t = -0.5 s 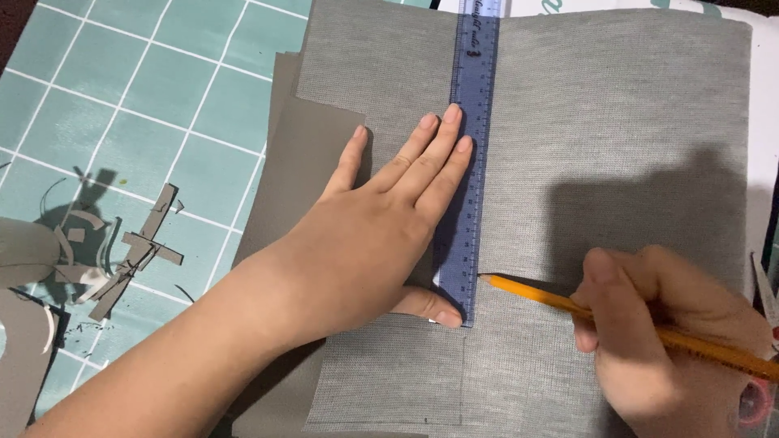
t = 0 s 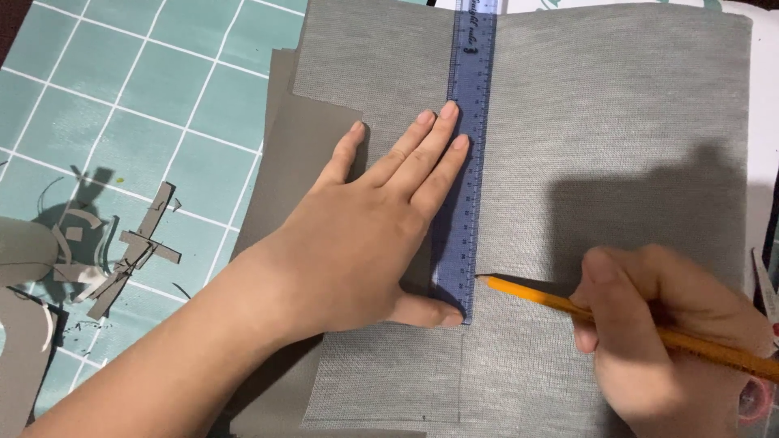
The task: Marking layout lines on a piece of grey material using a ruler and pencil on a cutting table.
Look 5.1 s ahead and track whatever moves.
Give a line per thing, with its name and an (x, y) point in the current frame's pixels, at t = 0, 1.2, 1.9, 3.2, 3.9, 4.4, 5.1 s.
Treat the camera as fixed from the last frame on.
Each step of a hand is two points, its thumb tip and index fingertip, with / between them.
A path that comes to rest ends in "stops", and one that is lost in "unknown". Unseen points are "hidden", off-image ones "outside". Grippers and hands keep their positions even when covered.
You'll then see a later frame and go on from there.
blue transparent ruler: (469, 113) (467, 115) (469, 115) hidden (469, 115) (467, 114) (429, 114)
orange pencil: (639, 328) (634, 336) (637, 340) (635, 347) (634, 333) (658, 306) (742, 311)
left hand: (460, 326)/(462, 141) (470, 272)/(465, 141) (469, 272)/(465, 140) unknown
right hand: (601, 261)/(584, 335) (589, 266)/(580, 347) (584, 274)/(583, 355) (573, 285)/(582, 363) (594, 274)/(587, 348) (642, 248)/(691, 328) (674, 224)/(697, 310)

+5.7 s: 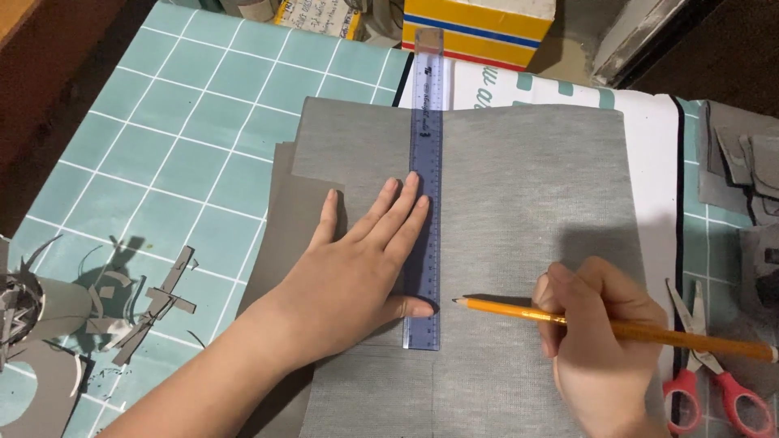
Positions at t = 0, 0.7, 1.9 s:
blue transparent ruler: (425, 180) (430, 202) (387, 247)
orange pencil: (615, 327) (671, 345) outside
left hand: (433, 310)/(424, 201) (451, 308)/(456, 225) (384, 212)/(363, 158)
right hand: (559, 267)/(569, 327) (635, 273)/(614, 321) outside

